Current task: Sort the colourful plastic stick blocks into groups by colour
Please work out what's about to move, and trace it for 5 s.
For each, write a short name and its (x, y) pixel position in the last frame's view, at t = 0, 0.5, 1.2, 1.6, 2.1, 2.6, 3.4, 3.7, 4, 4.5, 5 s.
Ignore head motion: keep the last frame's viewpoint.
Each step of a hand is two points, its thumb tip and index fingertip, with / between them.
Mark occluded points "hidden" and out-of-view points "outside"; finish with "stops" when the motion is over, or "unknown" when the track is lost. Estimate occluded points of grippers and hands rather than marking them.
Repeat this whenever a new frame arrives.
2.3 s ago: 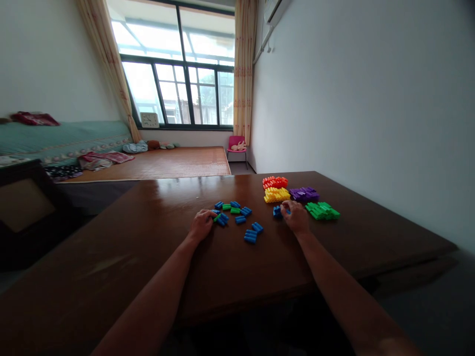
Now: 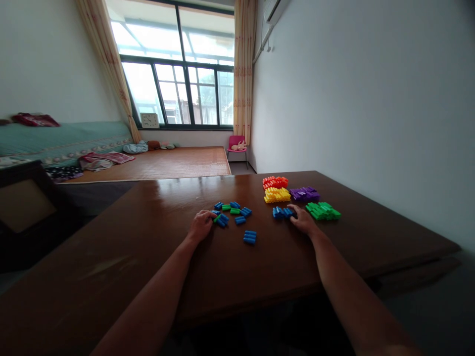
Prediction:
blue stick block: (250, 237) (250, 237) (299, 211) (295, 215) (294, 214) (291, 214) (291, 214) (291, 214) (291, 214) hidden hidden
blue stick block: (246, 212) (246, 212) (246, 212) (246, 212) (246, 212) (246, 212) (257, 222) (299, 206) (293, 211) stops
right hand: (292, 218)/(286, 207) (258, 233)/(251, 224) (293, 209)/(297, 210) (299, 213)/(298, 211) (287, 208)/(283, 203) (244, 214)/(243, 209) (256, 224)/(253, 218) (294, 205)/(297, 204) (291, 207)/(293, 208) (262, 214)/(258, 211) (248, 227)/(241, 222)

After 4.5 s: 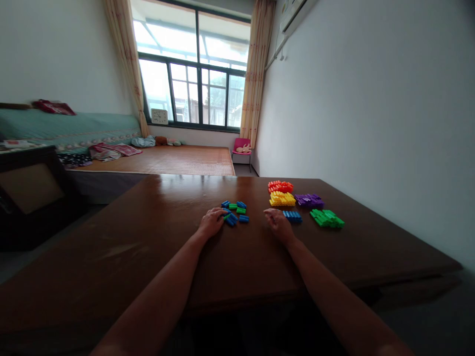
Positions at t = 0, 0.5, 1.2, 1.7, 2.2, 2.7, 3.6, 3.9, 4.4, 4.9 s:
blue stick block: (243, 219) (251, 224) (283, 226) stops
blue stick block: (231, 222) (231, 222) (231, 222) (239, 223) (278, 227) (295, 225) (289, 225) stops
blue stick block: (226, 212) (226, 212) (226, 212) (226, 212) (226, 212) (226, 212) (231, 218) (235, 220) (294, 223) (299, 225)
small green stick block: (228, 217) (228, 217) (228, 217) (228, 217) (228, 217) (228, 217) (228, 217) (244, 224) (256, 229) (256, 229)
left hand: (221, 218)/(228, 214) (221, 219)/(228, 216) (219, 218)/(226, 216) (229, 222)/(234, 217) (229, 224)/(234, 217) (225, 221)/(231, 218) (224, 223)/(231, 215) (227, 225)/(232, 219) (225, 222)/(230, 218) (256, 233)/(260, 226)
right hand: (268, 216)/(264, 213) (254, 227)/(246, 222) (287, 229)/(281, 227) (237, 228)/(237, 216) (274, 232)/(275, 223) (289, 224)/(294, 224) (287, 217)/(287, 218) (239, 225)/(238, 218) (287, 225)/(291, 220) (305, 221)/(304, 224)

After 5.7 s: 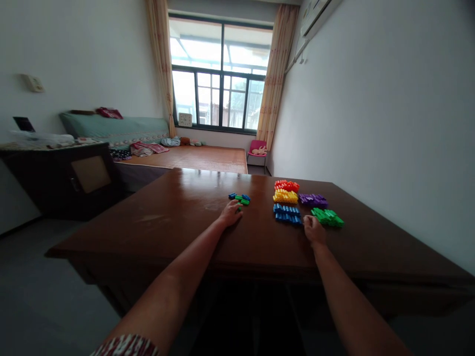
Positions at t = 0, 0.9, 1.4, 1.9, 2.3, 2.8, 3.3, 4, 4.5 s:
blue stick block: (246, 198) (246, 198) (245, 198) (276, 193) (296, 207) (295, 210) hidden hidden hidden
blue stick block: (232, 197) (232, 197) (234, 199) (235, 201) (233, 201) (233, 201) (249, 199) (282, 209) hidden
left hand: (241, 214)/(243, 207) (237, 211)/(240, 212) (235, 204)/(239, 200) (233, 203)/(237, 201) (232, 203)/(236, 200) (232, 203)/(236, 200) (246, 200)/(247, 199) (239, 195)/(238, 196) (238, 209)/(244, 209)
right hand: (306, 219)/(305, 219) (306, 217)/(305, 216) (246, 198)/(247, 194) (277, 189)/(276, 188) (297, 203)/(296, 205) (297, 202)/(297, 202) (251, 206)/(250, 196) (280, 213)/(278, 207) (264, 211)/(267, 212)

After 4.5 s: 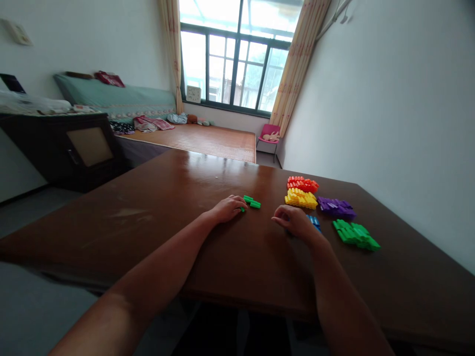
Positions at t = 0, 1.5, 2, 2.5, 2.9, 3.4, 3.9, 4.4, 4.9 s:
small green stick block: (243, 210) (318, 203) (351, 218) hidden hidden hidden hidden hidden hidden
green stick block: (255, 205) (255, 205) (255, 205) (255, 205) (255, 205) (258, 212) (357, 221) (354, 226) (354, 226)
left hand: (241, 211)/(248, 210) (246, 201)/(246, 200) (247, 202)/(246, 201) (246, 203)/(246, 202) (241, 198)/(244, 197) (245, 208)/(250, 204) (238, 203)/(241, 198) (242, 205)/(243, 192) (244, 202)/(245, 195)
right hand: (274, 219)/(277, 220) (315, 208)/(316, 198) (351, 224)/(344, 211) (357, 226)/(346, 221) (270, 205)/(266, 203) (258, 218)/(251, 212) (355, 229)/(354, 217) (383, 235)/(375, 218) (382, 240)/(381, 233)

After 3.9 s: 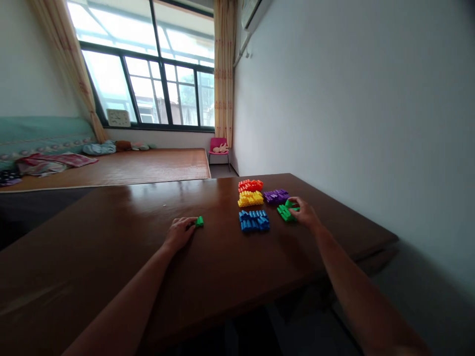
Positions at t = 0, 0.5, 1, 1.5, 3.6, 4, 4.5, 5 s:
green stick block: (200, 222) (198, 220) (198, 220) (285, 203) hidden hidden hidden hidden
bunch of green blocks: (287, 213) (287, 213) (287, 213) (287, 213) (291, 215) (271, 215) (229, 216) (213, 212)
bunch of blue blocks: (254, 221) (254, 221) (254, 221) (254, 221) (254, 221) (252, 223) (226, 234) (203, 217)
left hand: (194, 226)/(197, 220) (199, 226)/(198, 213) (201, 223)/(200, 215) (286, 206)/(284, 201) (217, 221)/(220, 219) (231, 239)/(228, 216) (231, 247)/(226, 215) (205, 219)/(204, 210)
right hand: (289, 210)/(287, 201) (308, 207)/(301, 197) (311, 211)/(309, 206) (310, 210)/(307, 205) (291, 205)/(290, 206) (272, 211)/(274, 209) (230, 211)/(233, 210) unknown

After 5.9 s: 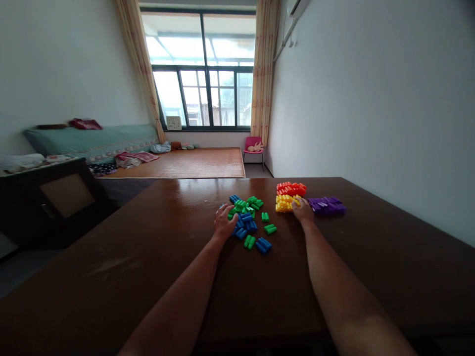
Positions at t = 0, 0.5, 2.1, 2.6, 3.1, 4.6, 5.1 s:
bunch of green blocks: (247, 207) (244, 206) (231, 203) stops
bunch of blue blocks: (246, 225) (240, 243) (234, 254) stops
bunch of yellow blocks: (287, 204) (258, 215) (248, 221) stops
bunch of purple blocks: (327, 206) (327, 206) (322, 207) (287, 206) (264, 212) (259, 220) (259, 220)
bunch of orange-red blocks: (292, 189) (292, 189) (292, 189) (292, 189) (292, 189) (280, 200) (273, 216)
left hand: (235, 215)/(234, 208) (247, 221)/(241, 207) (246, 219)/(243, 210) (246, 220)/(244, 211) (247, 220)/(245, 210) (244, 216)/(245, 211) (242, 214)/(241, 207)
right hand: (294, 201)/(294, 198) (257, 204)/(252, 199) (328, 200)/(329, 194) (291, 205)/(291, 202) (261, 209)/(258, 202) (271, 191)/(275, 194) (251, 181)/(249, 187)

